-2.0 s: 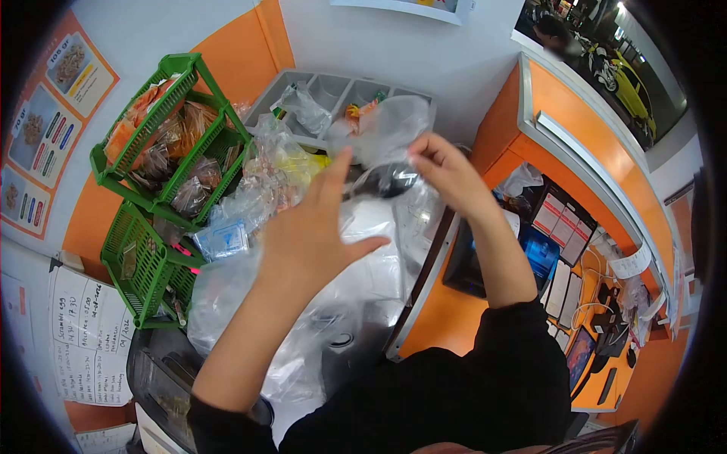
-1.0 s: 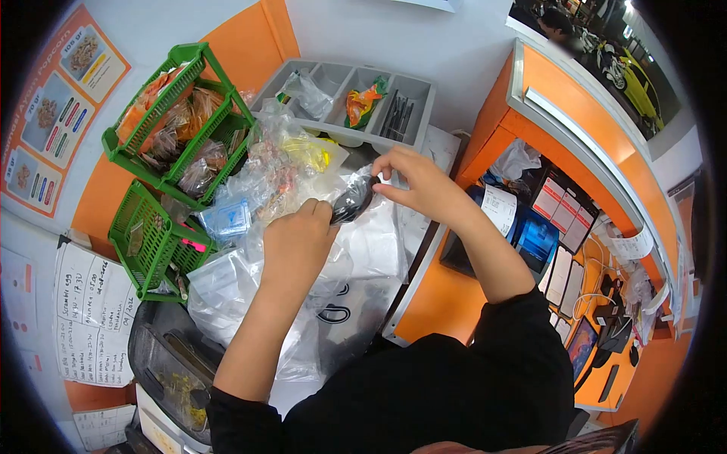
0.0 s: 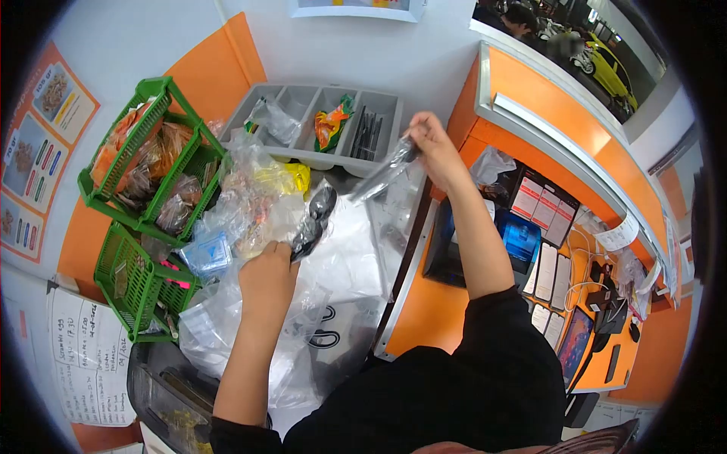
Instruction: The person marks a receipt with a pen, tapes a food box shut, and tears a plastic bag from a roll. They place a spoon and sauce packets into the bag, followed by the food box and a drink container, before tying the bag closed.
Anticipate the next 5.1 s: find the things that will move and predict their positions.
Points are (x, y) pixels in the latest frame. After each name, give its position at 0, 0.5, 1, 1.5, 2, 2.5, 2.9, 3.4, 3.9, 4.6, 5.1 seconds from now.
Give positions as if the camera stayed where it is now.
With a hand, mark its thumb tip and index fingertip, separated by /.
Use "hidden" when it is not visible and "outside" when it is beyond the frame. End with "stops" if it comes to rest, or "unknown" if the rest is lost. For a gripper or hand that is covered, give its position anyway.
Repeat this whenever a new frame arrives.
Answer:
clear packet of black plastic spoons: (312, 225) (361, 127) (360, 134) (369, 141) (384, 141) (384, 141) (384, 141) hidden hidden hidden hidden
black plastic spoon: (389, 168) hidden hidden hidden hidden (383, 90) outside hidden hidden hidden hidden
wrapped black straw: hidden hidden hidden hidden hidden (338, 42) outside hidden hidden hidden hidden
large clear plastic bag: hidden (257, 282) (219, 306) (224, 286) (223, 299) (198, 344) outside hidden hidden hidden hidden
left hand: (294, 261)/(284, 260) (279, 253)/(243, 223) (200, 314)/(191, 318) (209, 301)/(201, 301) (196, 312)/(187, 310) (167, 346)/(168, 351) outside unknown
right hand: (412, 132)/(411, 129) (382, 131)/(396, 107) (366, 110)/(360, 108) (384, 139)/(383, 136) (398, 118)/(394, 112) (320, 4)/(324, 16) outside outside outside unknown

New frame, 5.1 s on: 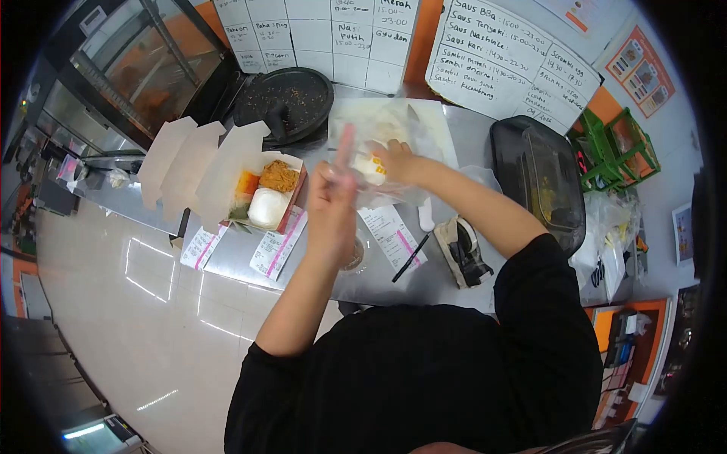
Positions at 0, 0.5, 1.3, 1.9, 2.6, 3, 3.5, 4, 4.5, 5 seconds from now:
wrapped black straw: hidden hidden (374, 165) (365, 177) hidden hidden hidden hidden hidden hidden
large clear plastic bag: (381, 153) (375, 184) (368, 174) (362, 167) (350, 171) (342, 163) (321, 163) (423, 162) (514, 153) (511, 156)
small printed food box: (370, 166) (376, 200) (351, 207) (345, 204) (345, 195) (363, 190) stops
pack of small plastic bags with blue label: hidden hidden hidden hidden hidden hidden hidden hidden (599, 196) (610, 215)
left hand: (348, 174)/(337, 180) (359, 202)/(344, 202) (325, 193)/(311, 195) (319, 186)/(308, 189) (298, 175)/(295, 183) (297, 180)/(290, 183) (283, 166)/(272, 149) (587, 231)/(553, 219) (608, 211)/(597, 204) (618, 219)/(616, 202)
right hand: (379, 193)/(370, 148) (377, 174)/(383, 164) (376, 181)/(384, 173) (356, 218)/(348, 181) (362, 213)/(326, 181) (379, 205)/(362, 170) (533, 223)/(521, 199) (609, 245)/(623, 242) (615, 205)/(615, 200) (636, 227)/(632, 218)

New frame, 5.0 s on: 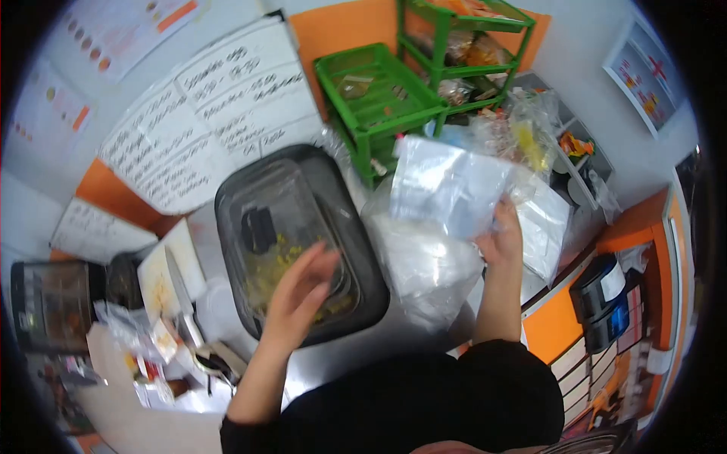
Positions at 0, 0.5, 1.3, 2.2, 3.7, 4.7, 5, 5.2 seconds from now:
pack of small plastic bags with blue label: (449, 187) (383, 256) (375, 236) hidden (455, 148) stops
small clear plastic bag: hidden hidden (459, 281) hidden (573, 345) (582, 365) (578, 356) (573, 359)
left hand: (327, 288)/(321, 247) (364, 297)/(368, 289) (451, 285)/(449, 285) unknown
right hand: (495, 194)/(481, 178) (438, 269)/(445, 234) (468, 306)/(459, 265) unknown

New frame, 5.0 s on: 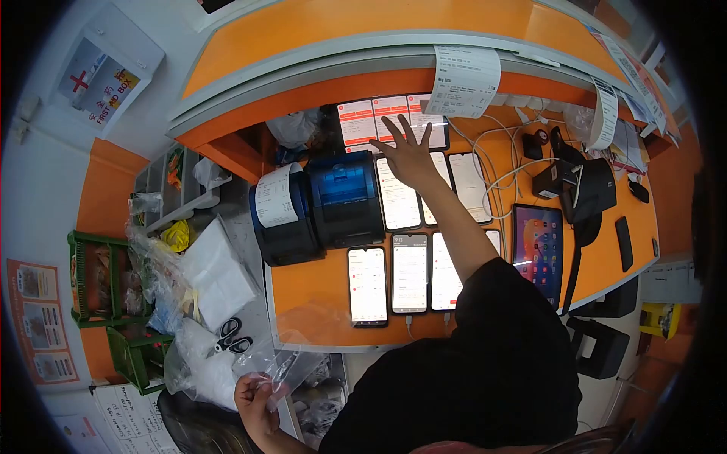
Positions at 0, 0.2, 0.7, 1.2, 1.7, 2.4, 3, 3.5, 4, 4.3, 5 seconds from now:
small clear plastic bag: (284, 354) (290, 358) (250, 362) (246, 369) (256, 353) (297, 374) (287, 404) outside outside outside outside
left hand: (266, 385)/(258, 377) (265, 384)/(259, 376) (254, 383)/(249, 379) (241, 384)/(239, 387) (252, 376)/(253, 380) (287, 386)/(279, 391) (291, 419)/(281, 413) outside outside outside outside
right hand: (391, 156)/(376, 140) (389, 153)/(373, 135) (393, 164)/(384, 143) (386, 160)/(372, 139) (368, 178)/(356, 167) (309, 357)/(306, 349) (297, 389)/(280, 388) outside outside outside outside

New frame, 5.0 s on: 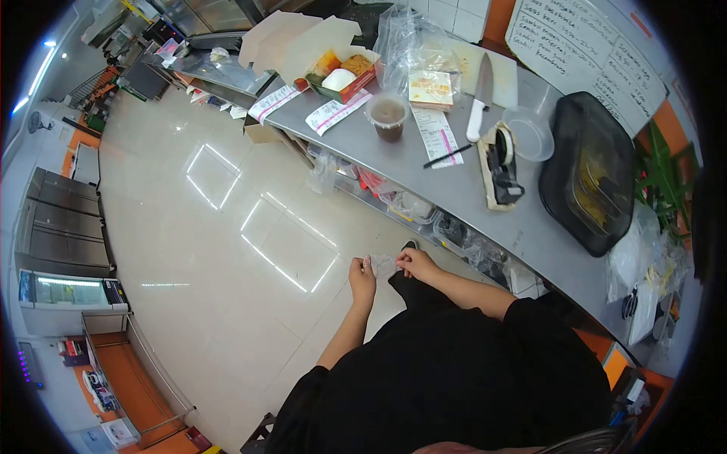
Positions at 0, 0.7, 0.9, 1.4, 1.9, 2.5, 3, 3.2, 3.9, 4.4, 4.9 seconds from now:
small clear plastic bag: (384, 266) (358, 215) (341, 208) (313, 193) (312, 203) (312, 183) (304, 156) (321, 127) (354, 107) (343, 76) (368, 95)
sealed plastic cup of brown drink: (387, 116) (387, 116) (387, 116) (387, 116) (387, 116) (387, 116) (387, 116) (396, 112) (367, 116) (350, 88) (369, 102)
left hand: (371, 259)/(367, 268) (357, 220)/(351, 212) (332, 216)/(332, 211) (304, 196)/(304, 189) (291, 193)/(296, 186) (296, 177)/(306, 166) (298, 150)/(296, 145) (309, 116)/(306, 114) (342, 87)/(340, 89) (330, 54)/(327, 46) (357, 113)/(373, 82)
right hand: (393, 263)/(395, 263) (360, 217)/(367, 216) (358, 207)/(361, 208) (322, 194)/(327, 195) (332, 208)/(334, 208) (322, 191)/(332, 190) (367, 118)/(385, 87) (384, 108)/(410, 89) (362, 131)/(374, 90) (384, 66)/(379, 59) (374, 70)/(375, 60)

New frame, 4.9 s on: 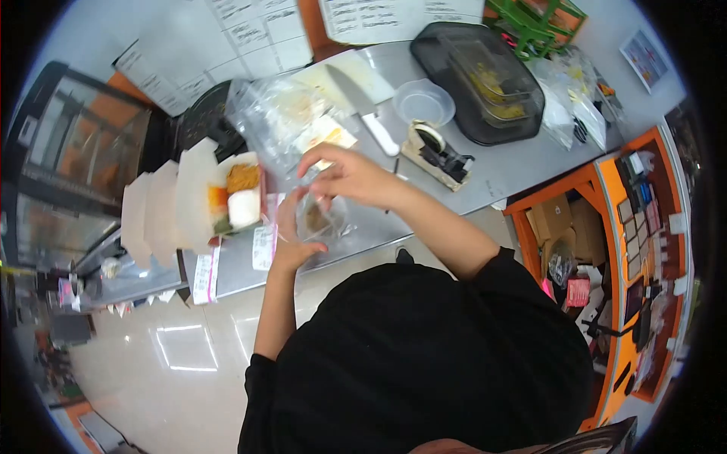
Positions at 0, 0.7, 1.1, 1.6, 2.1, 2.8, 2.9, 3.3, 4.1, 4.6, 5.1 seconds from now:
small clear plastic bag: (321, 216) (369, 198) (530, 132) (569, 80) (553, 48) (538, 137) (535, 147) (527, 162) stops
sealed plastic cup of brown drink: (320, 217) (386, 209) (531, 140) (571, 86) (556, 52) (540, 140) (536, 151) (524, 161) (530, 153) stops
left hand: (325, 239)/(299, 192) (365, 168)/(342, 150) (517, 55)/(516, 67) (558, 35)/(553, 44) (561, 11)/(544, 17) (537, 150)/(536, 120) (530, 159)/(536, 131) (521, 155)/(530, 141) (524, 166)/(534, 156) (528, 155)/(521, 143) (528, 155)/(533, 148)
right hand: (314, 192)/(302, 179) (406, 193)/(370, 201) (526, 172)/(537, 130) (580, 111)/(588, 102) (581, 107)/(581, 105) (604, 121)/(601, 124) (585, 121)/(583, 130) (530, 158)/(525, 156) (526, 151)/(526, 145) (521, 166)/(524, 155) (529, 160)/(531, 154)

